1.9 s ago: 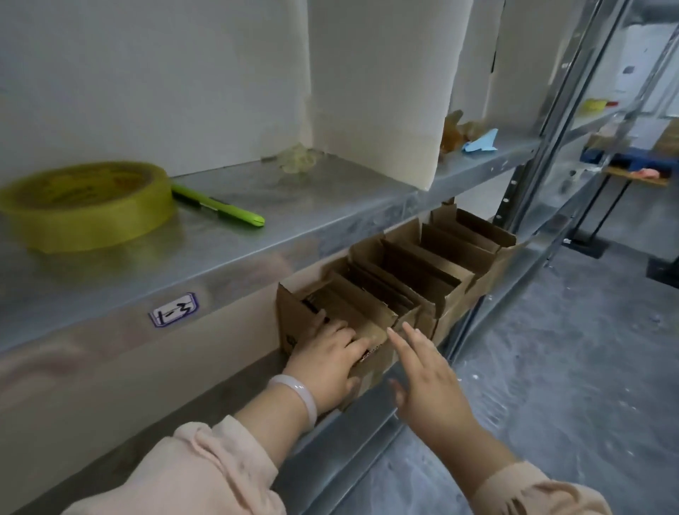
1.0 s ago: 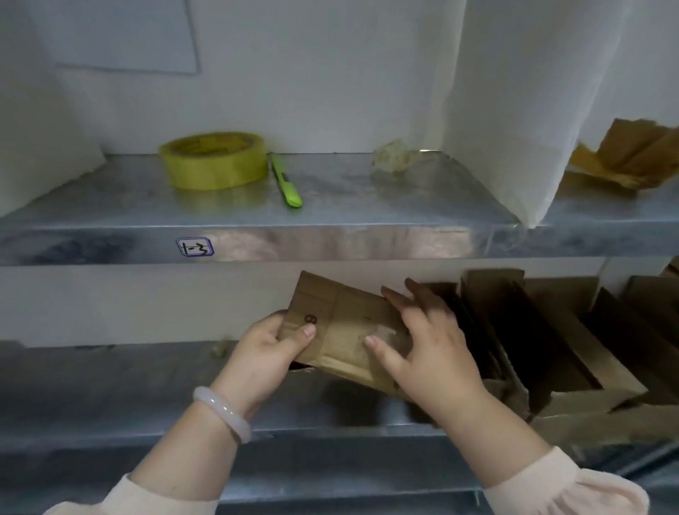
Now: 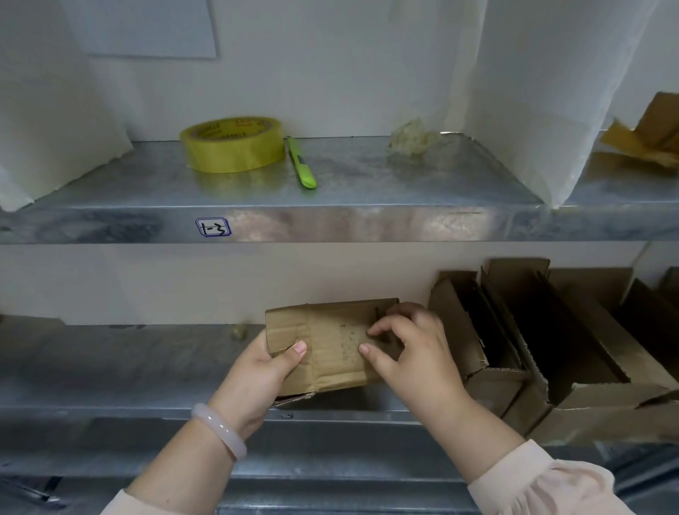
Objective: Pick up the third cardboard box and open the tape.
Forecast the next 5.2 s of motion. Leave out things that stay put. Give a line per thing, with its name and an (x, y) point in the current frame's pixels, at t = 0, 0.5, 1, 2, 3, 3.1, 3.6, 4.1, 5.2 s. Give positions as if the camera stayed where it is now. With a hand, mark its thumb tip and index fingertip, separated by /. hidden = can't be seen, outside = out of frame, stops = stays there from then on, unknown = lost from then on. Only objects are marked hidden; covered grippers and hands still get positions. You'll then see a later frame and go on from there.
strip of clear packing tape: (361, 338) (366, 343) (366, 344) (365, 340) (367, 348) (367, 348) (366, 349) (358, 331) (350, 309)
left hand: (302, 343)/(307, 330) (293, 358)/(297, 343) (304, 358)/(306, 343) (312, 351)/(314, 336) (310, 358)/(311, 342) (311, 360)/(312, 342) (317, 362)/(318, 344) (296, 351)/(295, 334) (294, 324)/(281, 331)
right hand: (361, 349)/(370, 336) (352, 360)/(364, 320) (357, 356)/(374, 334) (364, 343)/(368, 341) (385, 339)/(385, 339) (371, 340)/(380, 338) (364, 339)/(374, 347) (377, 335)/(400, 315) (366, 345)/(387, 306)

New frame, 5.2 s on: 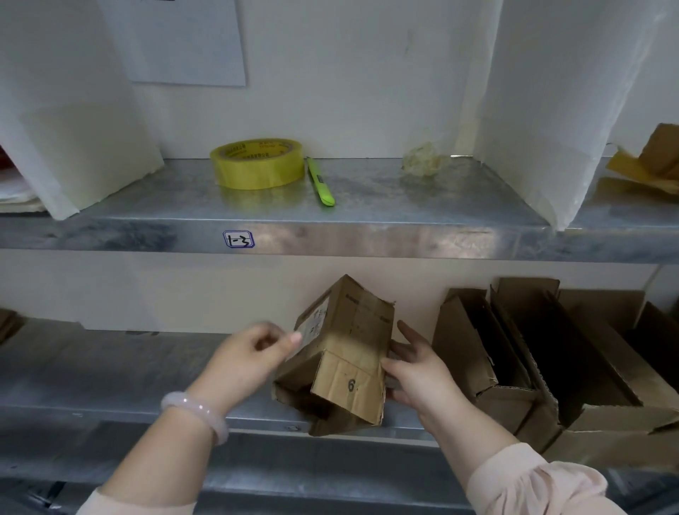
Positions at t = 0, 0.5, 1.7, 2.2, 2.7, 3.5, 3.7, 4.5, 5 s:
small cardboard box with shipping label: (339, 354) (337, 352) (322, 347) (323, 344) (326, 347) (332, 352) (330, 351) (339, 346) (341, 347)
strip of clear packing tape: (361, 322) (335, 323) (289, 350) (293, 351) (298, 350) (314, 352) (314, 353) (320, 350) (324, 347)
left hand: (308, 334)/(294, 341) (322, 344)/(289, 277) (300, 363)/(267, 324) (311, 357)/(296, 337) (301, 348)/(299, 335) (308, 345)/(303, 346) (299, 341)/(300, 344) (317, 344)/(316, 345) (307, 329)/(309, 337)
right hand: (376, 358)/(397, 321) (375, 348)/(375, 306) (344, 355)/(353, 339) (351, 353)/(352, 335) (354, 355)/(356, 335) (359, 354)/(359, 333) (357, 354)/(358, 333) (366, 346)/(366, 324) (369, 346)/(367, 326)

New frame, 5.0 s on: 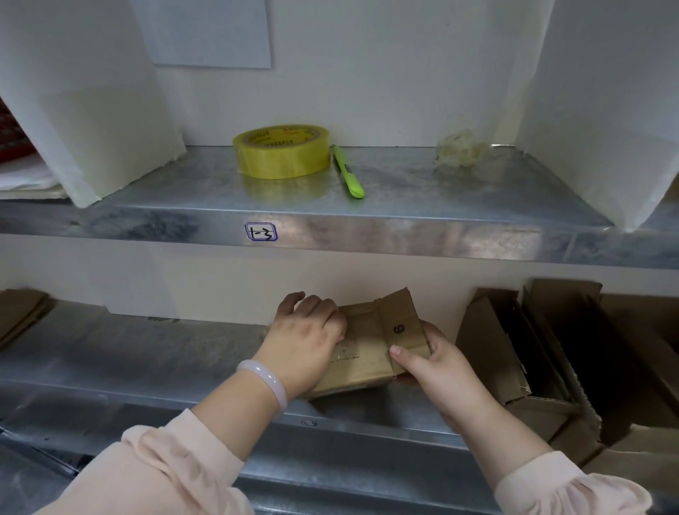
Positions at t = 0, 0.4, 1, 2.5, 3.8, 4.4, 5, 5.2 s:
small cardboard box with shipping label: (363, 346) (364, 347) (355, 346) (376, 341) (359, 340) (370, 341) (354, 328) (358, 327)
strip of clear packing tape: (345, 345) (343, 351) (345, 347) (377, 328) (370, 329) (355, 332) (321, 310) (325, 307)
left hand: (328, 326)/(329, 334) (325, 343)/(330, 344) (347, 341)/(346, 344) (362, 315)/(361, 308) (350, 329)/(355, 330) (332, 323)/(342, 326) (303, 305)/(310, 298) (308, 290)/(319, 286)
right hand: (392, 347)/(391, 326) (399, 339)/(415, 301) (377, 341)/(381, 299) (367, 360)/(387, 295) (409, 344)/(407, 312) (411, 335)/(426, 299) (381, 339)/(378, 309) (365, 356)/(374, 311)

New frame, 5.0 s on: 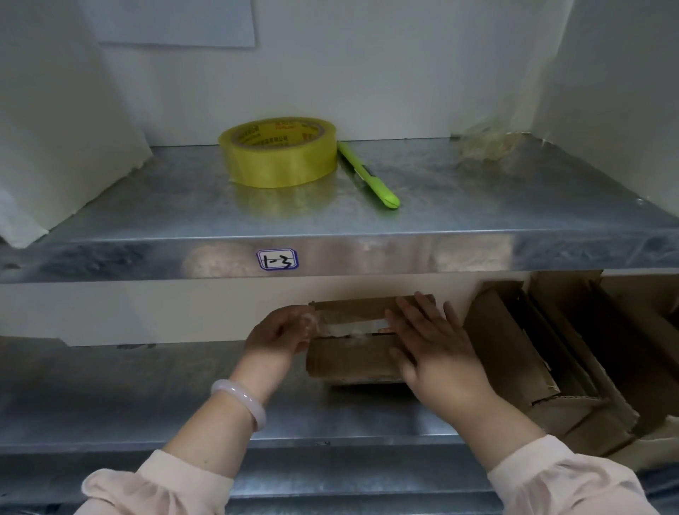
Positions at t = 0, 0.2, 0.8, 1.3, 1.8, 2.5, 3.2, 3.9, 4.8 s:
small cardboard box with shipping label: (366, 340) (370, 339) (386, 337) (394, 339) (397, 341) (400, 339) (400, 338) (376, 334) (409, 367)
strip of clear packing tape: (329, 326) (336, 323) (337, 329) (298, 328) (319, 330) (325, 334) (339, 326) (357, 317) (323, 323)
left hand: (307, 322)/(315, 314) (314, 306)/(326, 301) (323, 324)/(317, 333) (284, 331)/(276, 308) (319, 322)/(310, 316) (334, 330)/(322, 333) (294, 348)/(292, 348) (347, 317)/(358, 293) (307, 330)/(329, 298)
right hand: (397, 349)/(389, 317) (383, 371)/(385, 319) (394, 368)/(399, 315) (404, 364)/(409, 315) (405, 370)/(411, 319) (397, 370)/(397, 320) (398, 366)/(398, 323) (384, 366)/(396, 284) (438, 375)/(445, 321)

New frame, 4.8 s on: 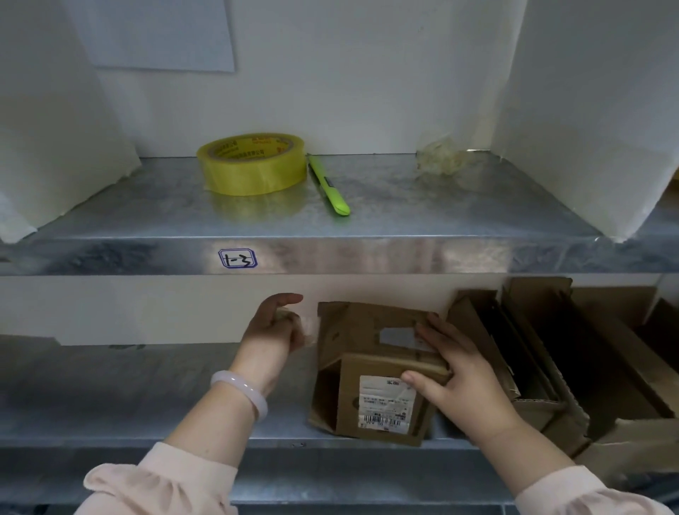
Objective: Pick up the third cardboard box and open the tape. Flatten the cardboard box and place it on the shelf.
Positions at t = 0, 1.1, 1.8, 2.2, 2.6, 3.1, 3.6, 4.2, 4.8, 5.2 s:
small cardboard box with shipping label: (380, 370) (376, 365) (376, 365) (376, 365) (376, 365) (376, 365) (367, 362) (370, 368) (365, 373) (331, 376)
strip of clear packing tape: (297, 324) (351, 339) (348, 347) (324, 365) (267, 370) (221, 352) (237, 343) (264, 347) (269, 343) (269, 343)
left hand: (282, 331)/(303, 300) (380, 346)/(370, 312) (348, 340)/(357, 313) (317, 358)/(327, 323) (259, 364)/(259, 353) (218, 340)/(223, 349) (231, 341)/(227, 343) (259, 327)/(261, 325) (343, 373)/(340, 368) (334, 343)/(327, 332)
right hand: (403, 376)/(414, 325) (386, 334)/(392, 321) (371, 367)/(352, 320) (324, 381)/(324, 356) (279, 378)/(262, 350) (257, 367)/(258, 349) (345, 347)/(364, 322) (403, 342)/(424, 321) (410, 352)/(431, 327) (410, 367)/(424, 346)

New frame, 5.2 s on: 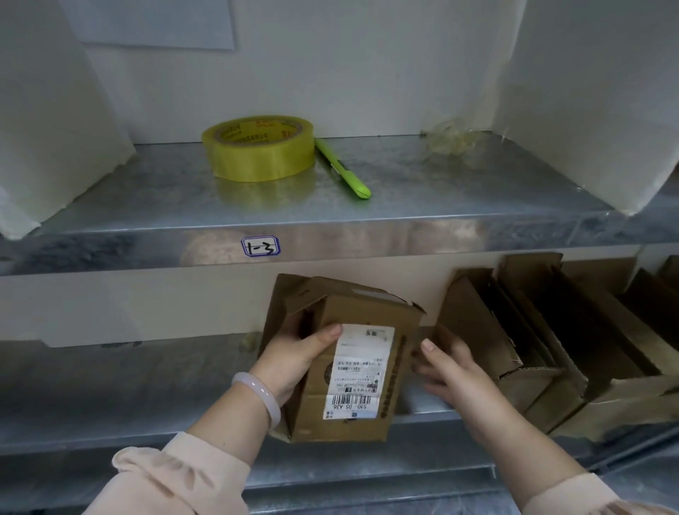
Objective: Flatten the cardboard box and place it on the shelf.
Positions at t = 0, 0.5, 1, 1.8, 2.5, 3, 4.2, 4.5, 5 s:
small cardboard box with shipping label: (342, 359) (341, 377) (357, 386) (363, 378) (352, 390) (357, 388) (357, 386) (336, 383) (342, 374)
left hand: (350, 326)/(337, 316) (328, 325)/(330, 318) (319, 350)/(298, 303) (348, 361)/(347, 329) (338, 379)/(332, 354) (343, 395)/(347, 373) (357, 451)/(319, 371) (296, 438)/(279, 387) (316, 417)/(272, 385)
right hand: (422, 345)/(430, 324) (393, 361)/(389, 346) (389, 360)/(403, 347) (402, 363)/(422, 328) (353, 381)/(357, 338) (358, 374)/(365, 348) (356, 369)/(359, 331) (350, 376)/(355, 338) (351, 381)/(360, 341)

